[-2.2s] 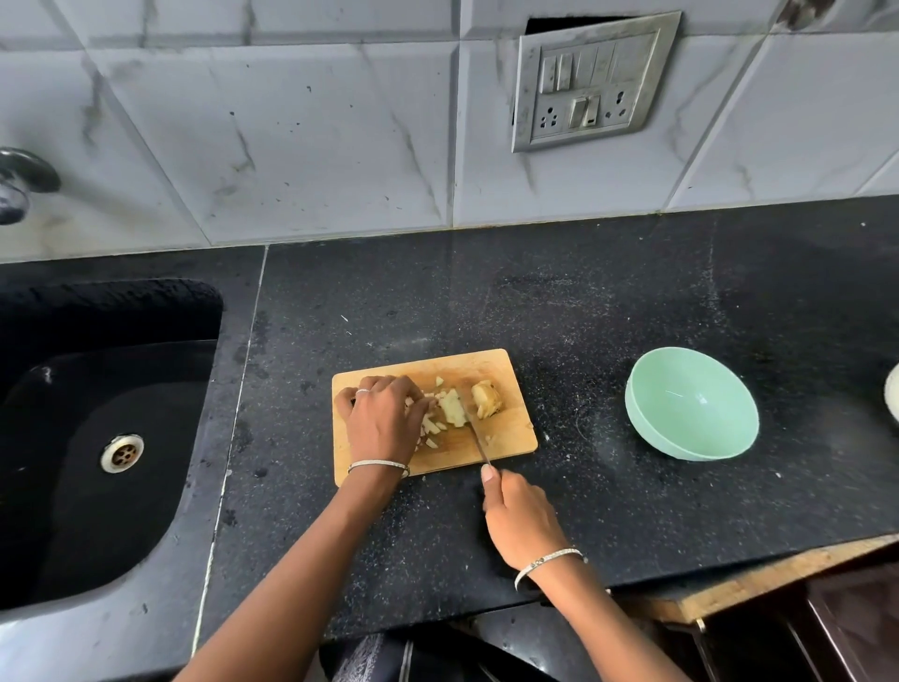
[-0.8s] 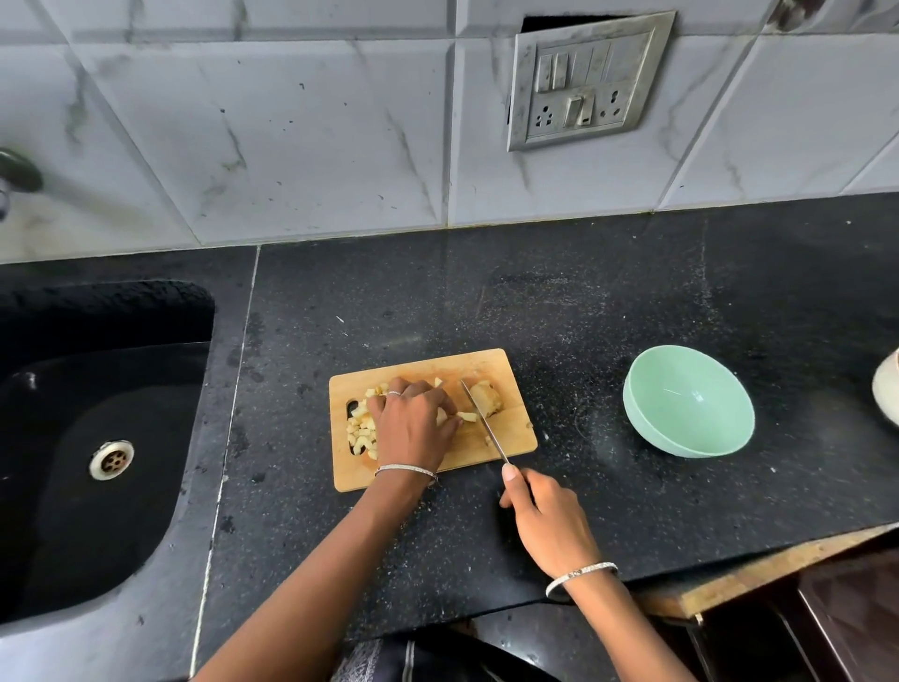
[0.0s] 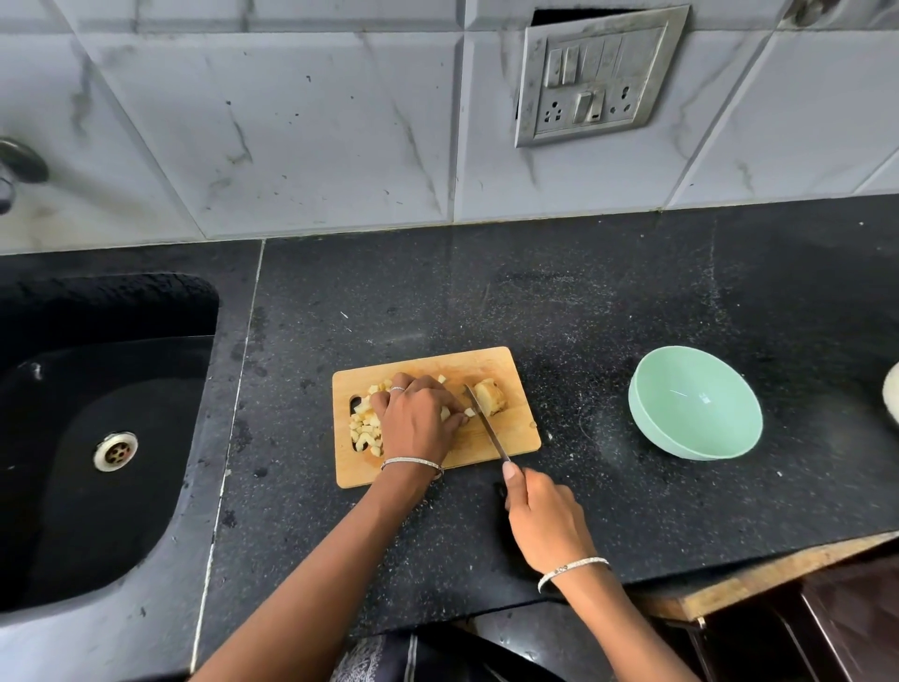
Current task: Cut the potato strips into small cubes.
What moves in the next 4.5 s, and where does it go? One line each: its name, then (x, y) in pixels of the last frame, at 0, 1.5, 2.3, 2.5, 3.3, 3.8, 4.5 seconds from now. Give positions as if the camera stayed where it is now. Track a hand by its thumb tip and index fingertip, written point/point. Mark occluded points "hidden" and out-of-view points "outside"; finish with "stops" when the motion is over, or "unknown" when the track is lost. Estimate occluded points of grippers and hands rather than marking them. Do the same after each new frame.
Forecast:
small kitchen knife: (496, 440) (499, 441) (478, 449) (482, 447) (530, 428) (522, 429) (516, 427)
potato chunk: (489, 397) (489, 397) (489, 397) (489, 397) (486, 395) (474, 397) (471, 400)
bunch of cut potato strips and cubes: (447, 413) (449, 410) (449, 414) (447, 421) (374, 422) stops
left hand: (463, 410)/(459, 406) (444, 400)/(441, 404) (438, 408)/(465, 399) (442, 411)/(449, 407) (509, 401)/(486, 377) (506, 405)/(481, 382) (501, 406)/(477, 384)
right hand: (511, 459)/(506, 489) (518, 461)/(517, 505) (490, 460)/(499, 498) (495, 454)/(510, 491) (541, 445)/(534, 486) (535, 444)/(530, 490) (531, 440)/(524, 492)

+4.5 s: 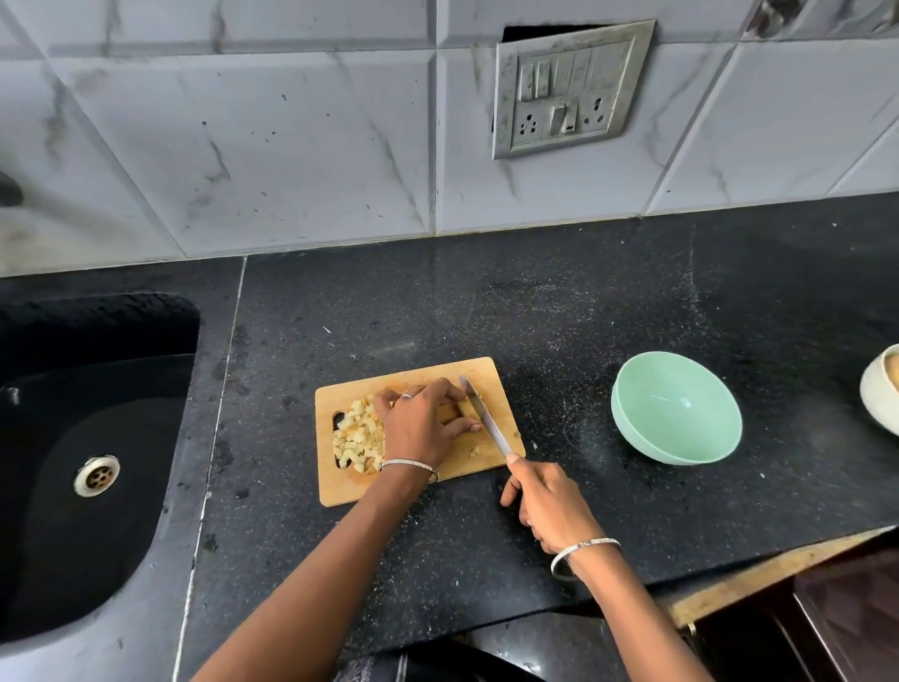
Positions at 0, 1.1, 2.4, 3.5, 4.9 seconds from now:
small kitchen knife: (499, 439) (489, 444) (475, 452) (459, 445) (465, 451)
potato chunk: (454, 412) (464, 410) (463, 412) (473, 407) (473, 407)
left hand: (484, 417)/(459, 396) (465, 426)/(444, 405) (458, 427)/(446, 403) (444, 425)/(434, 412) (450, 425)/(435, 408)
right hand: (514, 451)/(509, 504) (502, 457)/(502, 491) (487, 467)/(490, 492) (466, 461)/(470, 477) (471, 465)/(482, 483)

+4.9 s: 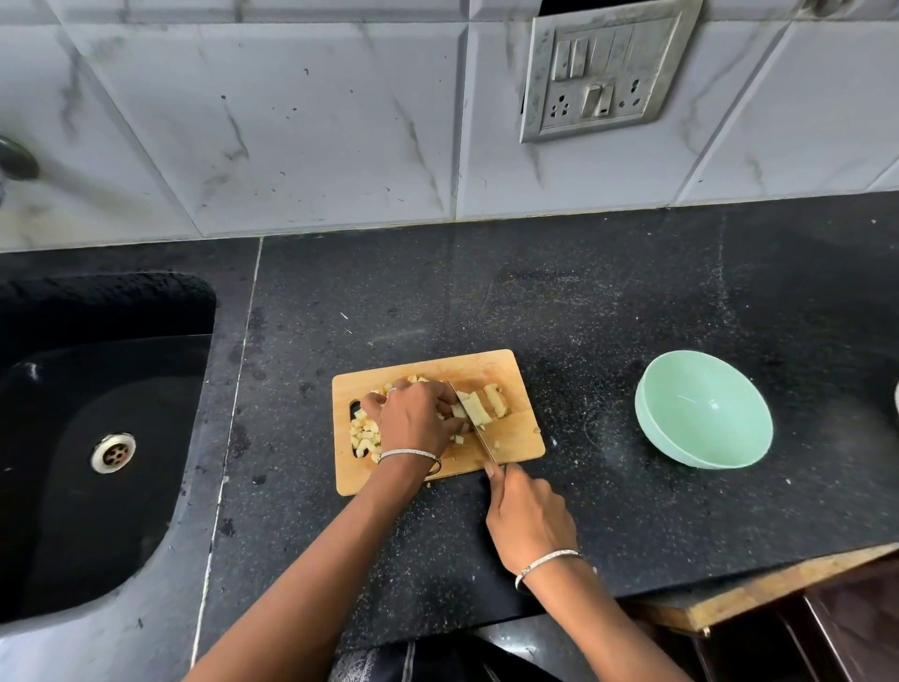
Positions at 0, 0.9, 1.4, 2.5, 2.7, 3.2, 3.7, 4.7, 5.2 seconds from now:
small kitchen knife: (485, 446) (513, 443) (499, 449) (499, 457) (499, 465) (495, 457) (509, 458) (489, 454) (498, 457)
left hand: (469, 418)/(454, 400) (441, 406)/(444, 397) (464, 425)/(455, 416) (470, 426)/(456, 414) (468, 426)/(456, 413) (469, 424)/(455, 416) (446, 419)/(439, 412) (442, 402)/(446, 388) (444, 410)/(449, 409)
right hand: (491, 461)/(500, 478) (527, 455)/(527, 482) (510, 465)/(512, 520) (514, 479)/(513, 518) (518, 488)/(520, 525) (510, 472)/(514, 500) (524, 482)/(525, 519) (499, 469)/(500, 504) (512, 468)/(527, 501)

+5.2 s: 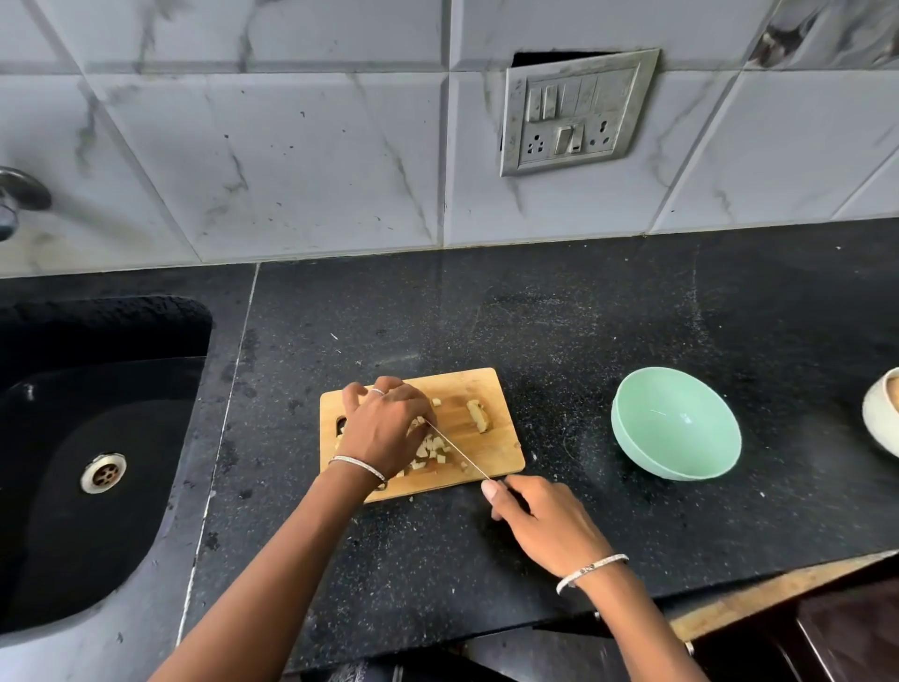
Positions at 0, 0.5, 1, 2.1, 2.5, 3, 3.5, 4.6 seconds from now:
small kitchen knife: (476, 468) (535, 445) (505, 457) (483, 458) stops
potato chunk: (478, 415) (476, 412) (472, 415) (461, 420) (459, 421) stops
left hand: (426, 425)/(431, 424) (486, 413)/(471, 387) (489, 426)/(474, 397) (454, 422)/(451, 398) (472, 429)/(462, 405) (454, 435)/(440, 412) (457, 432)/(443, 414) (456, 438)/(451, 432)
right hand: (488, 478)/(505, 512) (545, 464)/(542, 503) (514, 473)/(510, 517) (490, 477)/(482, 517) (491, 476)/(483, 516) (486, 478)/(480, 516) (493, 481)/(487, 517) (492, 479)/(487, 510)

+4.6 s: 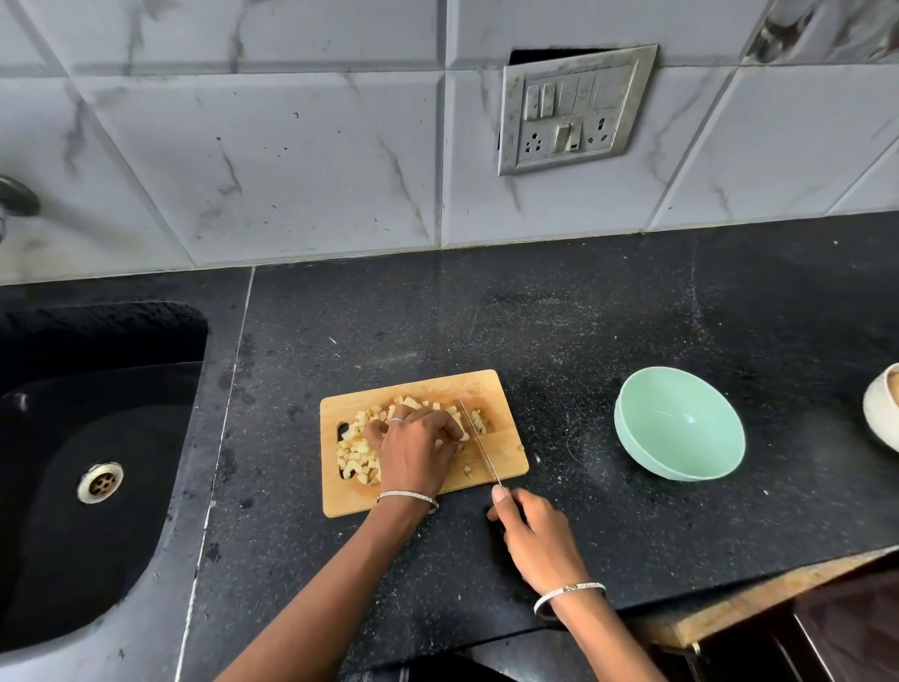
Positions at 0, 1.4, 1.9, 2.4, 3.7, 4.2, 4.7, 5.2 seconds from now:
small kitchen knife: (490, 465) (489, 454) (474, 453) (476, 453) (476, 466) (465, 458) (479, 481) (489, 446)
left hand: (459, 442)/(454, 436) (463, 435)/(447, 405) (458, 433)/(447, 405) (457, 431)/(446, 404) (448, 432)/(441, 414) (442, 430)/(440, 419) (439, 420)/(435, 410) (443, 398)/(448, 399)
right hand: (497, 483)/(491, 515) (500, 471)/(494, 504) (483, 470)/(481, 495) (487, 468)/(486, 505) (489, 482)/(485, 519) (474, 470)/(480, 496) (497, 496)/(501, 555) (500, 458)/(501, 498)

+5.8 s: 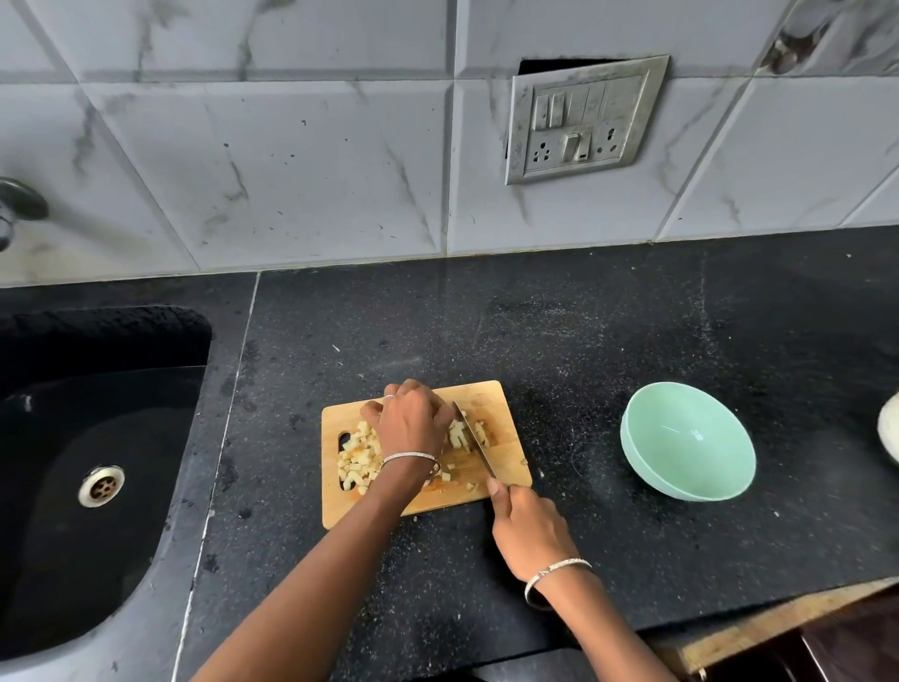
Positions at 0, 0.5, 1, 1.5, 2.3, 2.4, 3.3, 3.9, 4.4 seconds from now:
small kitchen knife: (485, 460) (491, 457) (483, 465) (498, 462) (479, 467) (481, 465) (501, 476) (500, 477) (513, 455)
left hand: (440, 403)/(441, 415) (430, 421)/(430, 416) (427, 413)/(429, 412) (467, 431)/(468, 414) (464, 434)/(463, 428) (465, 432)/(463, 428) (448, 420)/(450, 413) (474, 439)/(472, 439) (438, 419)/(436, 409)
right hand: (494, 476)/(496, 509) (501, 472)/(502, 505) (488, 478)/(491, 510) (509, 477)/(503, 522) (487, 484)/(497, 505) (487, 482)/(491, 509) (511, 496)/(505, 526) (508, 492)/(504, 519) (524, 475)/(522, 523)

